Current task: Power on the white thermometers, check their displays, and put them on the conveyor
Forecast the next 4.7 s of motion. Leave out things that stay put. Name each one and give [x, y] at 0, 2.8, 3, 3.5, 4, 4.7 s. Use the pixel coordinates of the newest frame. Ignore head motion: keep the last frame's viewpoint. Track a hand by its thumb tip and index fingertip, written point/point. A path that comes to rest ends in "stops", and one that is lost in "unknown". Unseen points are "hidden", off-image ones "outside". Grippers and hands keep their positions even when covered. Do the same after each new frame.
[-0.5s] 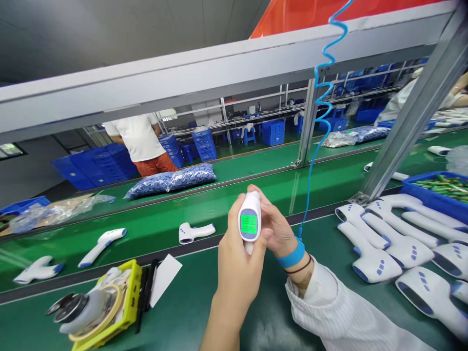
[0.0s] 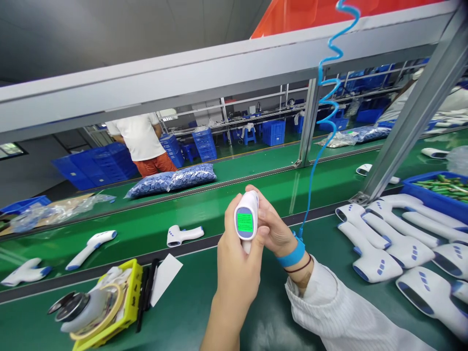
white infrared thermometer: [247, 218] [206, 213] [202, 214] stops
left hand: [261, 223]/[241, 197] [177, 219]/[176, 207] [183, 224]/[171, 215] [187, 221]/[176, 212] [193, 211]/[182, 200] [201, 213]/[182, 199]
right hand: [255, 211]/[248, 191] [222, 247]/[222, 223] [213, 247]/[210, 227] [215, 244]/[212, 227] [214, 235]/[213, 222] [215, 233]/[208, 229]

